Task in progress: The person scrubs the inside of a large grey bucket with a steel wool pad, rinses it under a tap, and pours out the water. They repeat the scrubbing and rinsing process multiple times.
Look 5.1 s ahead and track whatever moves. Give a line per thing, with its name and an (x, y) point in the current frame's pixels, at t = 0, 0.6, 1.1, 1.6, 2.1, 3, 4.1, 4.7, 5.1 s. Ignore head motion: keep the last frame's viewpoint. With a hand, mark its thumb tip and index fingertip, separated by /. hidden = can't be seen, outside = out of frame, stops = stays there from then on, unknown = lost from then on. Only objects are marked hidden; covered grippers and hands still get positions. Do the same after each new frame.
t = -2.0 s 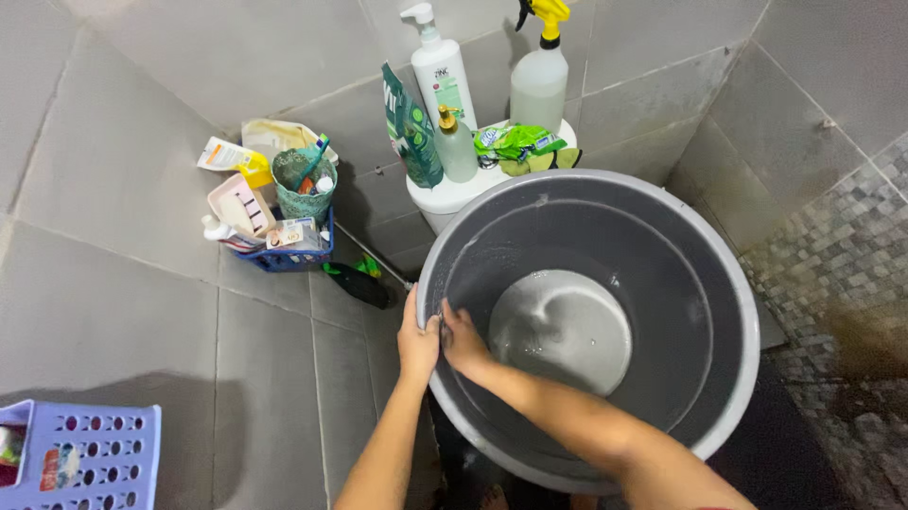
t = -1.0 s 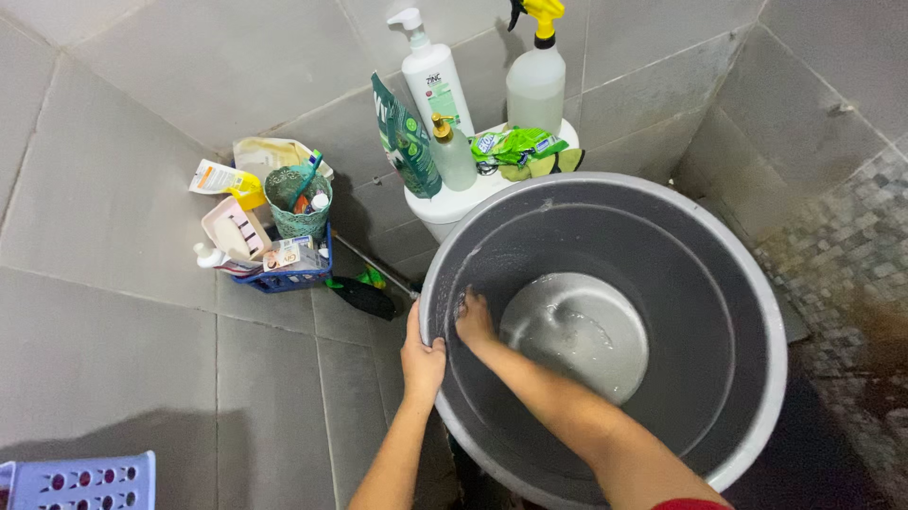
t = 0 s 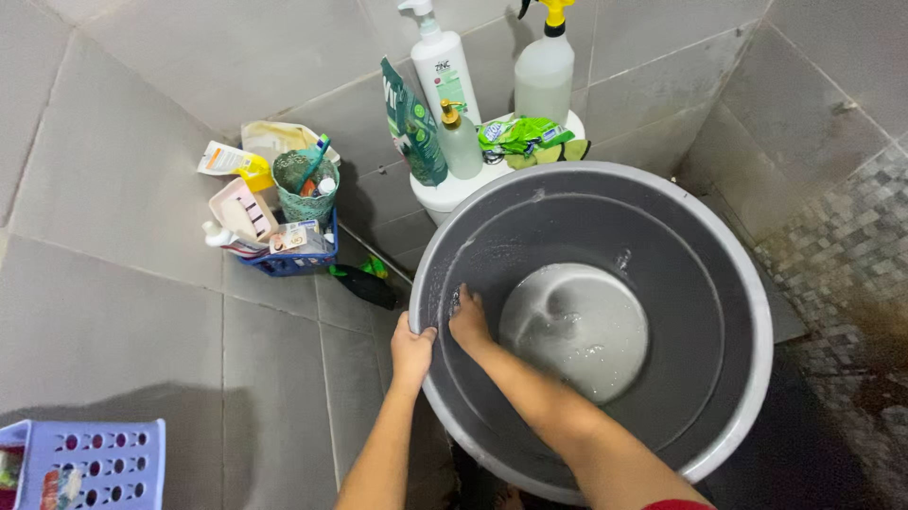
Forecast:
large grey bucket: (590, 333) (583, 328) (599, 311) (604, 328) (604, 319) (616, 325) (616, 319) (627, 303) (625, 302)
steel wool pad: (455, 302) (450, 334) (476, 302) (461, 332) (472, 286) (464, 296) (465, 301) (500, 271) (493, 321)
left hand: (432, 328)/(423, 313) (424, 349)/(415, 337) (437, 342)/(429, 327) (441, 341)/(432, 326) (442, 336)/(433, 323) (444, 332)/(435, 315) (448, 326)/(439, 309) (450, 325)/(441, 306) (451, 316)/(439, 298)
right hand: (458, 309)/(466, 284) (448, 348)/(457, 321) (479, 306)/(482, 280) (462, 320)/(466, 316) (475, 299)/(485, 270) (462, 312)/(474, 285) (465, 315)/(469, 288) (498, 274)/(509, 252) (493, 314)/(494, 307)

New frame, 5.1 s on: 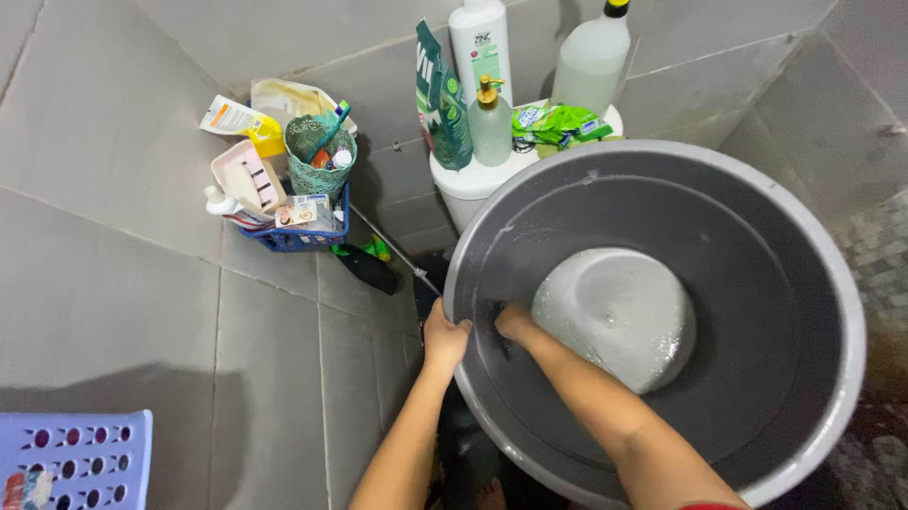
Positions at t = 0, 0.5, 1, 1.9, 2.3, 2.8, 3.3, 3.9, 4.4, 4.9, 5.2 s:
large grey bucket: (653, 329) (646, 343) (639, 370) (651, 381) (634, 370) (644, 371) (636, 365) (647, 361) (653, 370) (659, 351) (656, 348)
steel wool pad: (501, 326) (483, 341) (482, 354) (486, 329) (475, 308) (478, 360) (479, 313) (491, 333) (488, 317) (500, 297) (495, 304)
left hand: (466, 321)/(454, 301) (475, 302)/(466, 284) (483, 302)/(475, 286) (477, 373)/(461, 361) (460, 334)/(448, 307) (476, 312)/(462, 276) (466, 308)/(456, 271) (474, 305)/(462, 265) (481, 312)/(469, 274) (473, 310)/(462, 272) (472, 310)/(458, 271)
right hand: (502, 319)/(503, 311) (482, 332)/(473, 331) (480, 356)/(474, 333) (485, 333)/(488, 295) (475, 314)/(481, 273) (479, 364)/(477, 319) (483, 318)/(493, 287) (490, 332)/(489, 318) (485, 323)/(493, 300) (507, 294)/(512, 278) (499, 301)/(502, 288)

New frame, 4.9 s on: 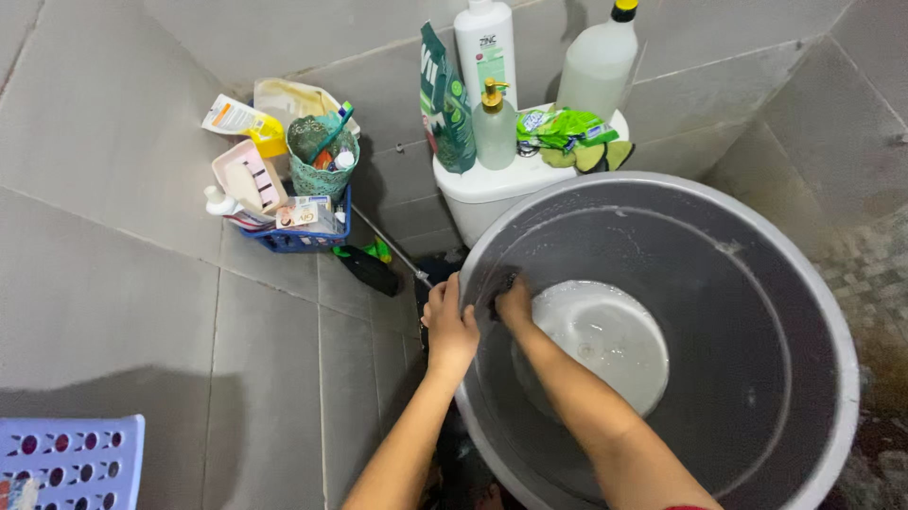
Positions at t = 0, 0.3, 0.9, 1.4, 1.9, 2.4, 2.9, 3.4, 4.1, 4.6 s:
large grey bucket: (655, 351) (652, 348) (644, 358) (657, 353) (657, 354) (629, 359) (642, 357) (654, 373) (781, 473) outside
steel wool pad: (498, 297) (493, 305) (481, 312) (499, 296) (496, 342) (480, 342) (627, 315) (840, 398) outside outside
left hand: (471, 311)/(459, 273) (470, 311)/(455, 273) (472, 314)/(460, 278) (470, 317)/(454, 279) (470, 320)/(453, 282) (464, 317)/(445, 283) (487, 329)/(462, 295) (504, 345)/(484, 323) (607, 417)/(584, 384) (693, 478)/(669, 442)
right hand: (504, 295)/(509, 279) (496, 301)/(500, 289) (480, 320)/(490, 297) (504, 298)/(511, 274) (496, 330)/(495, 322) (475, 345)/(464, 338) (625, 322)/(629, 289) (816, 420)/(857, 410) outside outside

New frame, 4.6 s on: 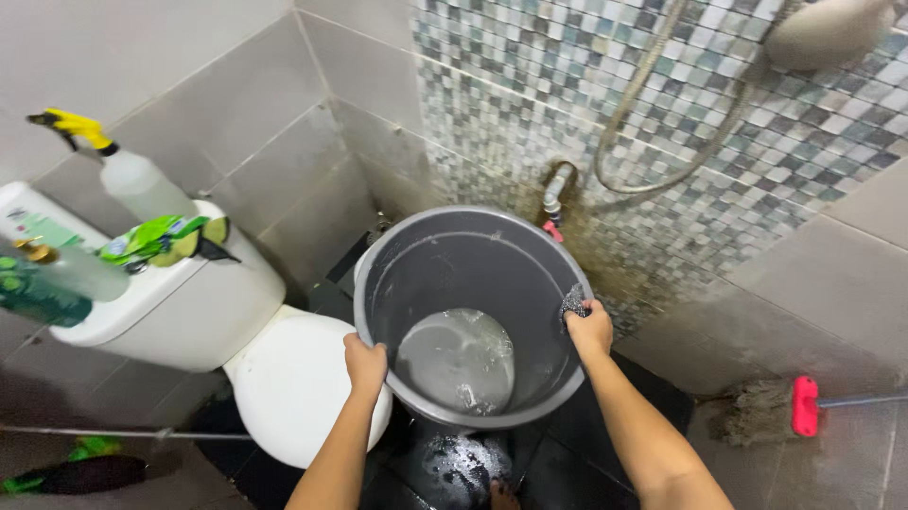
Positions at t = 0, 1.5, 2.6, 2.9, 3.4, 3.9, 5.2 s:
large grey bucket: (474, 317) (504, 334) (509, 319) stops
steel wool pad: (575, 302) (580, 342) (539, 262) (538, 267) (517, 279) (531, 276) (535, 287)
left hand: (378, 345)/(358, 337) (436, 346)/(423, 342) (516, 284)/(510, 277) (517, 281)/(512, 278) (524, 277)/(521, 278) (527, 263)/(531, 264) (541, 269)/(543, 269)
right hand: (568, 312)/(584, 303) (574, 347)/(588, 341) (553, 273)/(551, 260) (542, 280)/(549, 255) (526, 284)/(522, 287) (550, 265)/(547, 254) (540, 286)/(542, 280)

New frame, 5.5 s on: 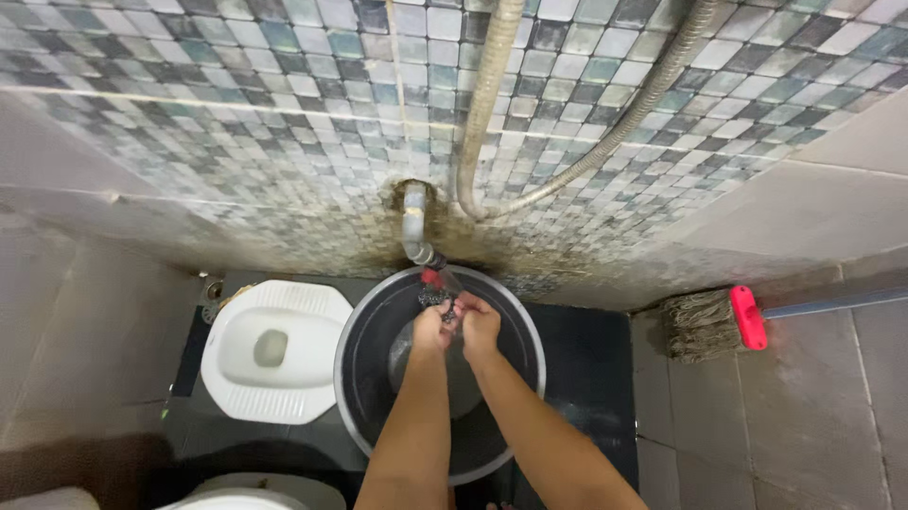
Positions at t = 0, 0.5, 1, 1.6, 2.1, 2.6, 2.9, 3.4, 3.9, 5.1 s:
large grey bucket: (440, 375) (440, 375) (443, 372) (418, 398) (411, 400) (400, 402) (406, 409) (438, 410) (440, 412) (448, 423)
steel wool pad: (438, 302) (442, 325) (447, 364) (441, 388) (454, 407) (426, 402) (421, 405) (419, 403) (430, 401) (436, 409)
left hand: (449, 295)/(453, 295) (448, 334)/(443, 325) (454, 368)/(448, 358) (449, 399)/(430, 371) (447, 418)/(455, 385) (429, 431)/(440, 398) (418, 445)/(438, 408) (421, 433)/(435, 406) (429, 424)/(440, 406) (440, 440)/(444, 423)
right hand: (466, 310)/(461, 293) (511, 335)/(506, 315) (531, 373)/(557, 353) (492, 384)/(509, 349) (466, 380)/(485, 346) (467, 383)/(453, 358) (480, 377)/(464, 367) (482, 415)/(463, 403) (492, 416)/(480, 401) (482, 432)/(474, 420)

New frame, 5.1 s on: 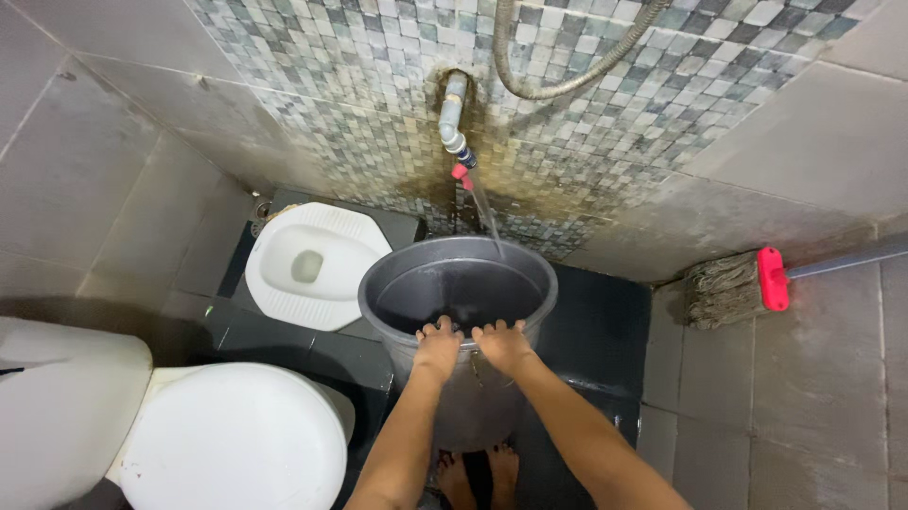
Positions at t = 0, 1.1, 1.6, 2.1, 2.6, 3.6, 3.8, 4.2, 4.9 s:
large grey bucket: (458, 329) (462, 334) (461, 336) (466, 335) (459, 332) (471, 339) (473, 336) (469, 338) (477, 341)
left hand: (449, 352)/(455, 339) (436, 349)/(448, 339) (435, 364)/(450, 346) (448, 343)/(450, 336) (431, 356)/(444, 343) (451, 356)/(455, 351) (449, 352)/(453, 347) (434, 353)/(442, 346) (443, 366)/(448, 354)
right hand: (490, 348)/(484, 338) (527, 332)/(515, 324) (491, 357)/(482, 353) (486, 369)/(474, 349) (519, 352)/(503, 343) (486, 365)/(477, 352) (487, 367)/(475, 349) (545, 352)/(531, 343) (489, 374)/(481, 357)

